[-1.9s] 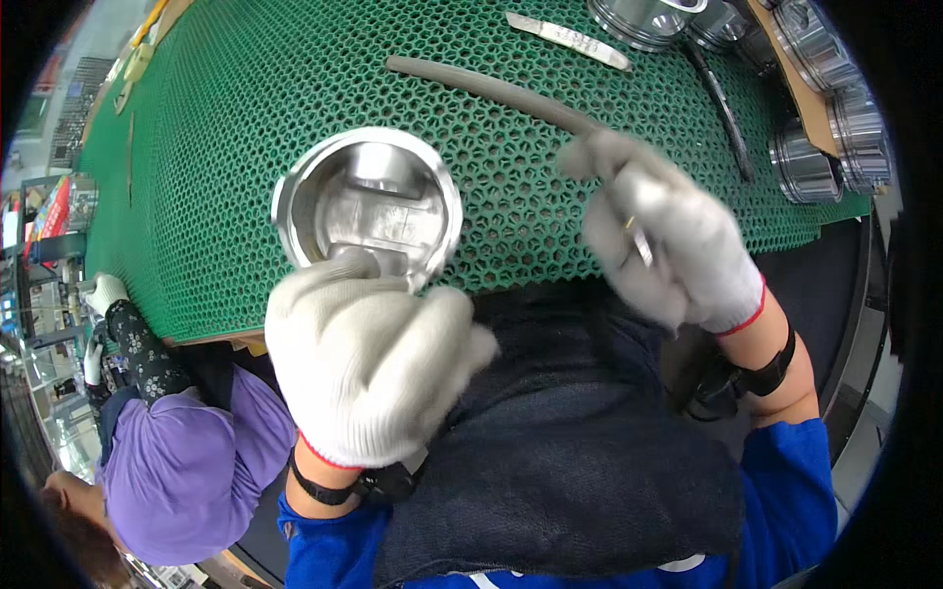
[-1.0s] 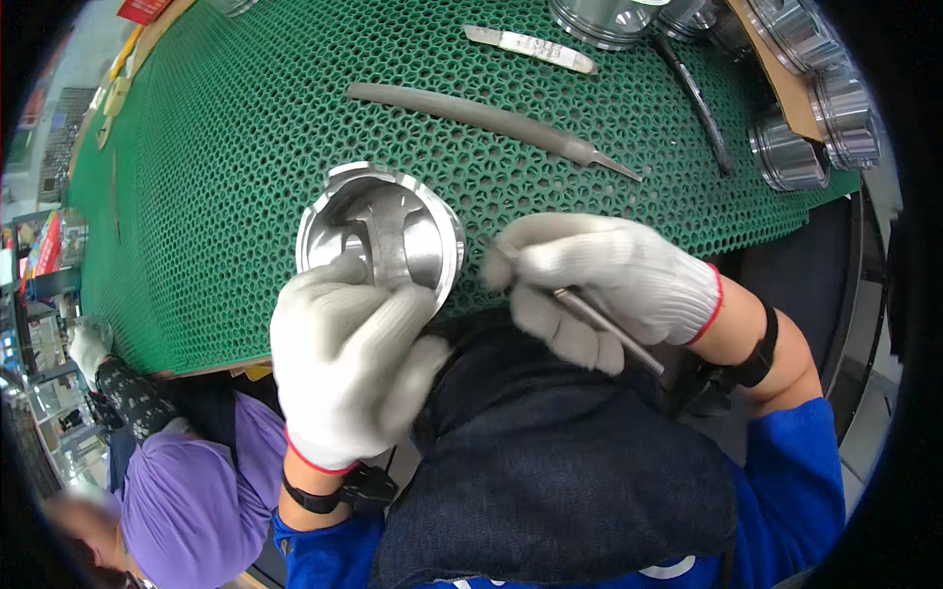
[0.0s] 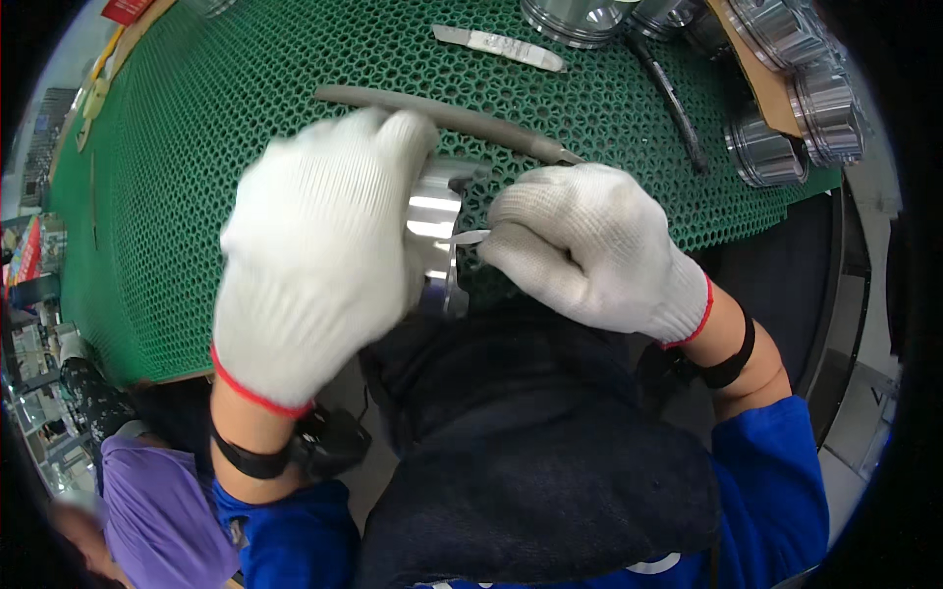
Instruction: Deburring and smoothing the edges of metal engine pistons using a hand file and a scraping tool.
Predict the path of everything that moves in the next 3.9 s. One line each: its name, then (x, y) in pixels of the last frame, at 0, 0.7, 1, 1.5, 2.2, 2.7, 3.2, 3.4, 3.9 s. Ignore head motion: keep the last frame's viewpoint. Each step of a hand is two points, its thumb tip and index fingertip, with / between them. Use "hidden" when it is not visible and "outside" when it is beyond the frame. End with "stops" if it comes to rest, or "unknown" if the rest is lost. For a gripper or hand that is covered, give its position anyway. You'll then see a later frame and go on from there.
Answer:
shiny metal piston: (435, 239) (248, 261) (321, 256) (442, 253) (366, 196) (109, 320) stops
thin metal scraping tool: (471, 237) (482, 230) (486, 227) (495, 221) (506, 236) hidden hidden hidden hidden
left hand: (412, 203)/(411, 149) (291, 285)/(169, 204) (339, 338)/(213, 245) (403, 250)/(432, 154) (375, 186)/(382, 105) (176, 360)/(144, 357) (382, 455)/(376, 438) (139, 333)/(122, 314) (70, 324)/(73, 333)
right hand: (492, 255)/(512, 245) (556, 297)/(554, 297) (545, 344)/(536, 350) (523, 229)/(527, 279) (515, 251)/(536, 234) (591, 167)/(589, 157) (585, 156)/(582, 145) (566, 148)/(564, 136) (555, 118)/(564, 114)

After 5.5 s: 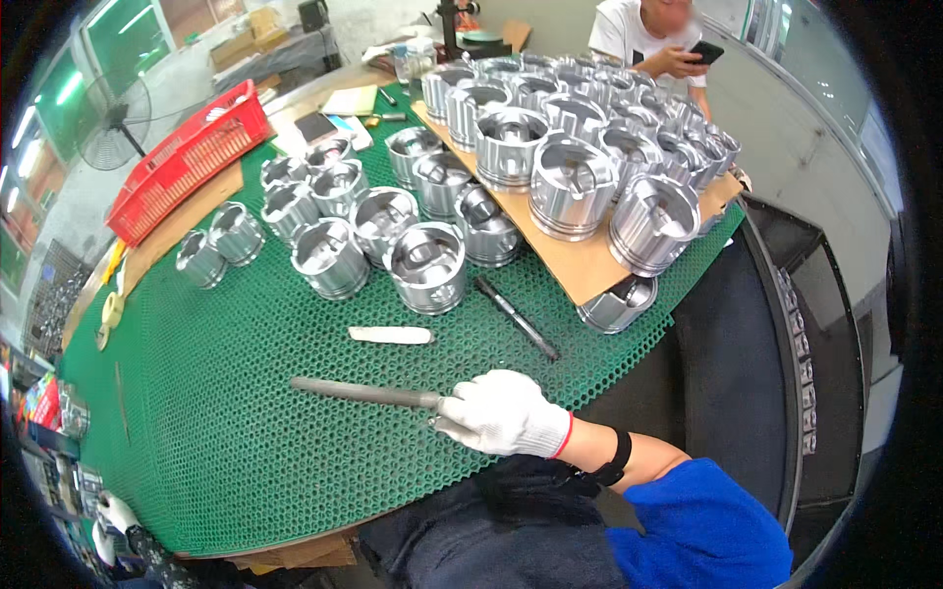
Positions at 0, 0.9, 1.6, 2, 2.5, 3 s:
shiny metal piston: (427, 267) (312, 433) (308, 542) (329, 554) (336, 545) (293, 502)
thin metal scraping tool: (446, 426) (437, 420) (443, 467) (448, 498) (452, 502) hidden
small blade with white taped handle: (392, 334) (392, 334) (391, 309) (415, 505) (424, 507) (395, 358)
left hand: outside (285, 455)/(257, 417) (303, 547)/(269, 526) (282, 553)/(281, 521) (314, 544)/(292, 520) (272, 539)/(280, 505)
right hand: (432, 427)/(446, 413) (446, 421)/(440, 405) (415, 315)/(400, 293) (439, 474)/(396, 478) (446, 484)/(400, 484) (424, 375)/(395, 344)

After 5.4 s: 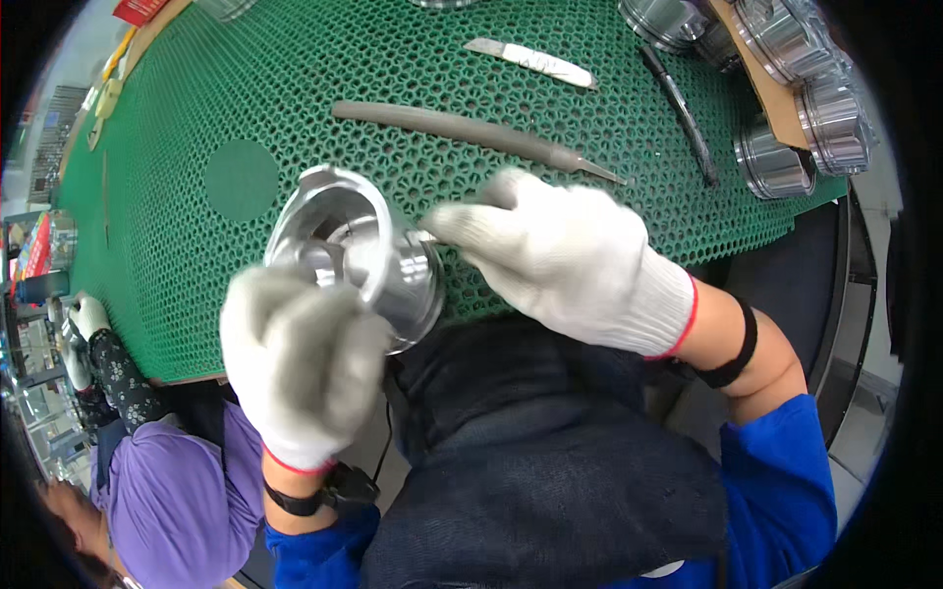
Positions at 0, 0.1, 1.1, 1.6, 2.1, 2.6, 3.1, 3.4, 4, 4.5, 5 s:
shiny metal piston: (358, 258) (364, 273) (346, 204) (346, 204) (346, 204) (346, 221) (357, 264) (373, 272) (460, 263) (430, 208) (356, 230)
thin metal scraping tool: (424, 237) (447, 268) hidden hidden hidden (399, 172) (513, 306) (681, 260) (485, 249) (495, 242) (569, 272)
left hand: (378, 320)/(349, 297) (411, 351)/(389, 323) (320, 326)/(252, 291) (332, 332)/(266, 294) (356, 312)/(324, 258) (297, 197)/(288, 187) (417, 357)/(406, 318) (255, 297)/(227, 240) (427, 260)/(442, 181) (420, 160)/(433, 113) (320, 215)/(264, 148)
right hand: (483, 252)/(456, 230) (494, 276)/(470, 253) unknown

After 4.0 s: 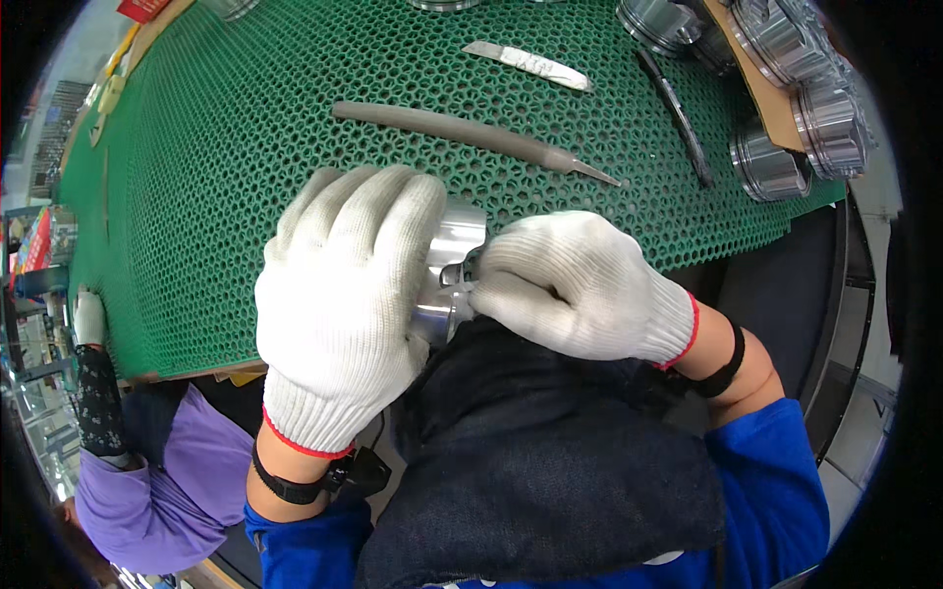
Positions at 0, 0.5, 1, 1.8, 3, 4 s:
shiny metal piston: (446, 272) (415, 215) (335, 235) (494, 272) (319, 258) (361, 252)
thin metal scraping tool: (474, 258) (485, 251) (565, 282) (537, 233) (622, 147) (695, 379)
long gray hand file: (480, 134) (480, 134) (480, 134) (480, 134) (489, 135) (510, 238)
left hand: (411, 270)/(428, 181) (405, 164)/(420, 115) (296, 218)/(240, 144) (437, 260)/(482, 169) (347, 338)/(255, 269) (415, 296)/(293, 206)
right hand: (474, 298)/(487, 292) (511, 255)/(535, 237) (571, 298)/(574, 279) (554, 247)/(552, 277) (617, 160)/(568, 100) (663, 303)/(603, 258)

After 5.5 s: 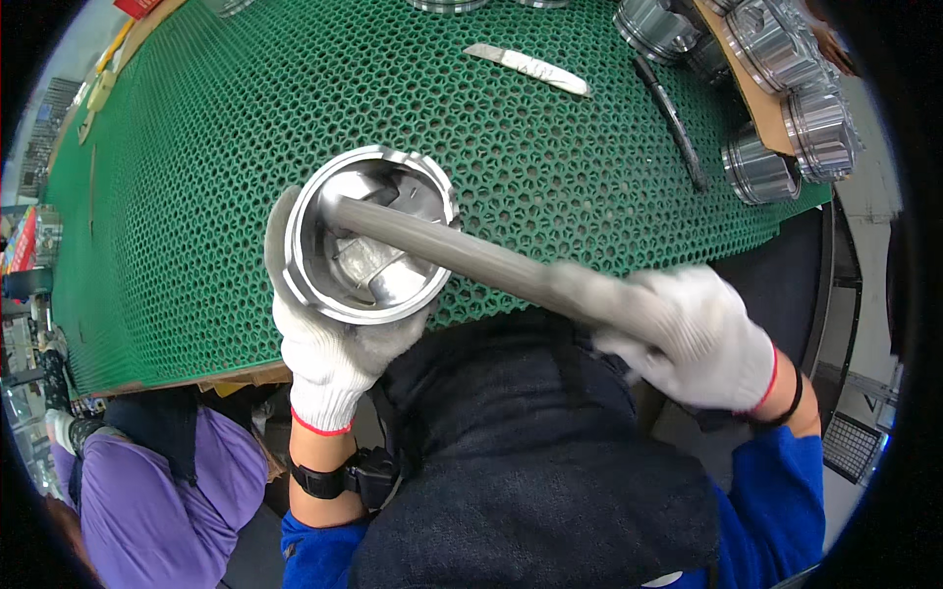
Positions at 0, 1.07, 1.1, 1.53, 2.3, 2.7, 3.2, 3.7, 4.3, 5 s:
shiny metal piston: (370, 236) (391, 247) (388, 252) (392, 248) (182, 149) (91, 186) (91, 186) (91, 186) (91, 186) hidden
shiny metal piston: outside outside outside outside outside outside outside (334, 129) (326, 291) (256, 299)
shiny metal piston: outside outside outside outside outside outside outside (240, 67) (263, 113) (263, 113)
thin metal scraping tool: (634, 377) hidden hidden hidden hidden (591, 250) (591, 261) (587, 234) (597, 216) (610, 213)
long gray hand file: (508, 269) (517, 260) (537, 272) (439, 154) (594, 131) stops
left hand: (400, 276)/(315, 201) (347, 214)/(352, 180) (343, 215)/(348, 184) (356, 237)/(314, 161) (202, 195)/(166, 174) (220, 2)/outside outside (247, 154)/(280, 136) (363, 330)/(348, 297) (190, 348)/(234, 252)
right hand: (603, 350)/(559, 281) (655, 316)/(577, 261) (692, 306)/(615, 261) (591, 277)/(544, 183) (594, 239)/(581, 201) (594, 252)/(580, 213) (599, 267)/(587, 231) (592, 236)/(576, 195) (598, 220)/(581, 189) (605, 208)/(587, 176)

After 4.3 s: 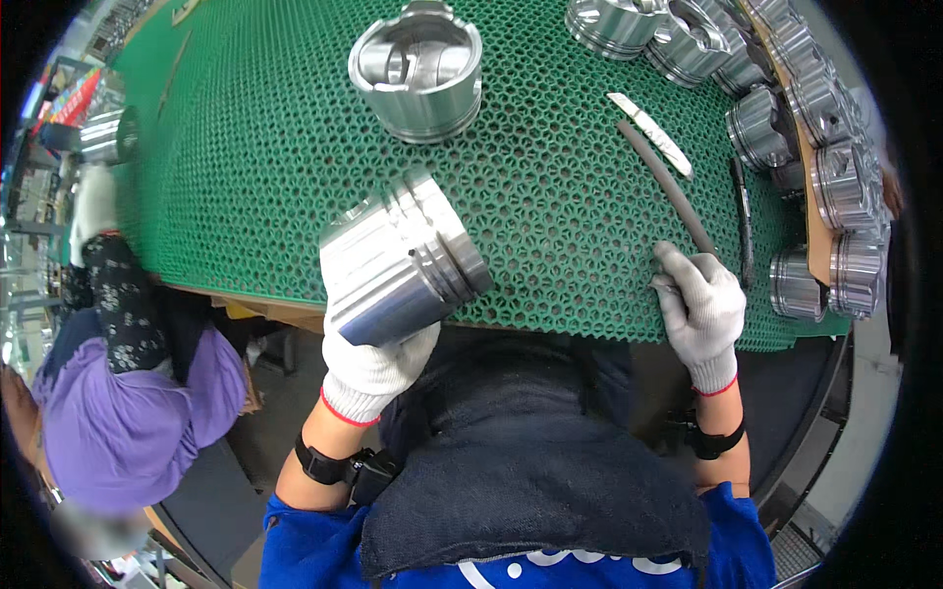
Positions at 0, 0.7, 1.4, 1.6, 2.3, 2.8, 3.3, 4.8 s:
shiny metal piston: (405, 258) (373, 245) (412, 321) (438, 227) (494, 224) (477, 227) (516, 194) (566, 301)
thin metal scraping tool: (660, 280) (671, 281) (652, 291) (644, 294) (549, 255) (684, 383) hidden (576, 327)
left hand: (425, 306)/(427, 271) (276, 266)/(354, 190) (399, 407)/(375, 253) (420, 327)/(439, 264) (475, 281)/(477, 259) (452, 298)/(417, 288) (492, 230)/(476, 198) (525, 287)/(586, 219)
right hand: (659, 283)/(657, 253) (667, 275)/(665, 244) (660, 281)/(659, 247) (658, 310)/(637, 264) (569, 272)/(554, 235) (704, 249)/(641, 230) (620, 221)/(589, 178) (581, 341)/(581, 331)

